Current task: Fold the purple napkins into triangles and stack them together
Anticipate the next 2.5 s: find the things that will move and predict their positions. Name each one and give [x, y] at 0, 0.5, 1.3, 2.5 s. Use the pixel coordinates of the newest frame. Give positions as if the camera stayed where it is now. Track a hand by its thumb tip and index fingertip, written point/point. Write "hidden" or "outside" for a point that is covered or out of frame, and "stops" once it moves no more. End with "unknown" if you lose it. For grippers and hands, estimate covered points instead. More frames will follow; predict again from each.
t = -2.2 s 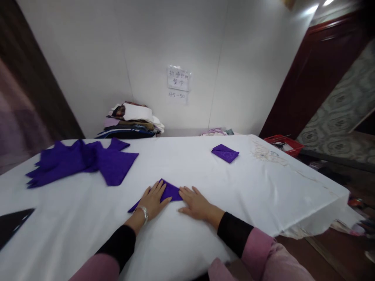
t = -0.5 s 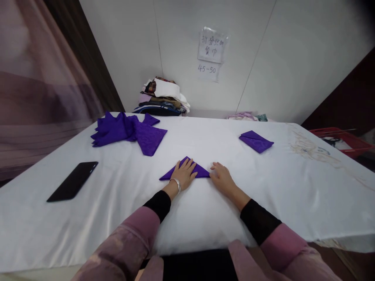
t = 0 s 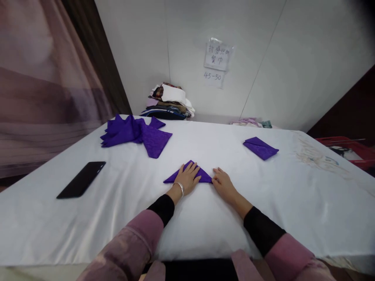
left hand: [200, 176]/[200, 167] [198, 181]/[202, 172] [180, 171]/[179, 163] [193, 167]/[196, 165]
right hand: [213, 179]/[211, 182] [189, 188]/[189, 167] [194, 187]/[196, 168] [201, 183]/[200, 165]

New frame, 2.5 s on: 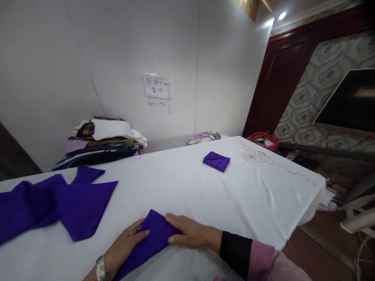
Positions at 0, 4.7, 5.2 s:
purple cloth napkin: [151, 237] [229, 164] [231, 168]
right hand: [169, 247]/[164, 217] [228, 167]/[226, 165] unknown

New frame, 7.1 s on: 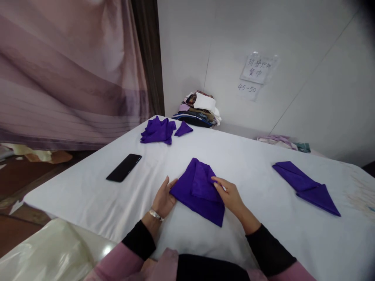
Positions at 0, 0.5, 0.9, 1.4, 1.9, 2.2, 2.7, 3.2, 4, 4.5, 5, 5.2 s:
purple cloth napkin: [200, 190] [204, 190] [209, 193] [209, 192] [211, 193] [208, 193] [209, 193] [208, 193] [212, 194] [211, 182] [220, 185] [220, 192]
left hand: [172, 178]/[181, 179] [196, 189]/[192, 180] [201, 186]/[202, 179] [195, 168]/[193, 166] [205, 186]/[204, 178] [205, 190]/[207, 180] [218, 184]/[215, 182] [223, 189]/[220, 190] [222, 181]/[214, 185] unknown
right hand: [215, 185]/[211, 178] [221, 183]/[220, 172] [229, 181]/[230, 172] [230, 184]/[227, 179] [228, 186]/[227, 178] [218, 198]/[218, 183] [225, 188]/[221, 192] [224, 192]/[220, 197] [231, 186]/[233, 197] [271, 182]/[268, 190] [282, 174]/[282, 180] [267, 177]/[266, 178]

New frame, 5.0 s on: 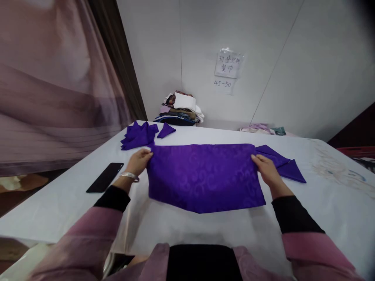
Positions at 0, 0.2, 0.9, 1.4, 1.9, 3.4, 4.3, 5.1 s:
purple cloth napkin: [203, 177] [205, 184] [208, 183] [205, 114] [195, 175] [198, 180] stops
left hand: [153, 155]/[151, 157] [162, 165]/[162, 164] [172, 173]/[176, 170] [119, 58]/[117, 54] [128, 184]/[133, 180] [164, 160]/[163, 163] [191, 193]/[189, 179] [190, 191]/[189, 178]
right hand: [252, 157]/[253, 162] [243, 162]/[243, 164] [259, 192]/[255, 191] [320, 97]/[320, 97] [280, 193]/[270, 191] [238, 169]/[236, 166] [190, 199]/[189, 184] [187, 207]/[189, 187]

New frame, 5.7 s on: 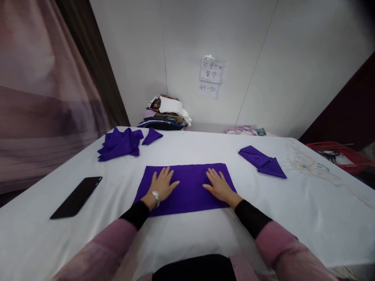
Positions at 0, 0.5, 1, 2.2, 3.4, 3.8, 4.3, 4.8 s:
purple cloth napkin: [189, 187] [189, 187] [189, 187] [187, 189] [211, 186] stops
left hand: [177, 181]/[173, 171] [181, 176]/[176, 167] [169, 173]/[162, 166] [146, 196]/[138, 187] [204, 200]/[206, 191] [198, 210]/[201, 201] [197, 209]/[199, 200] [197, 212]/[201, 206]
right hand: [203, 186]/[205, 173] [219, 167]/[224, 162] unknown

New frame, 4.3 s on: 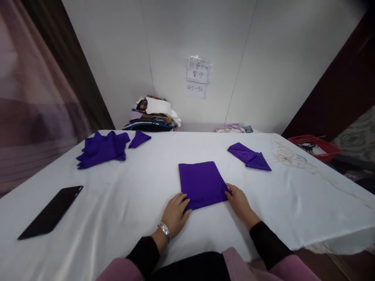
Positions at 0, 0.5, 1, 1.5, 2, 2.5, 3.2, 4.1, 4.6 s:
purple cloth napkin: [202, 183] [201, 184] [195, 184] [196, 182] [195, 183] [196, 182] [195, 188] [193, 180] [188, 189]
left hand: [188, 209]/[191, 200] [189, 212]/[193, 205] [164, 199]/[170, 195] [169, 198]/[172, 196] [167, 197]/[171, 196] [172, 194]/[176, 190] [184, 198]/[182, 186] [177, 193]/[183, 195] [171, 183]/[172, 177]
right hand: [228, 191]/[225, 184] [210, 202]/[208, 190] [200, 220]/[197, 204] [215, 204]/[208, 200] [214, 209]/[209, 206] [205, 200]/[201, 192] [179, 166]/[180, 159] [213, 174]/[213, 175] [193, 183]/[190, 176]

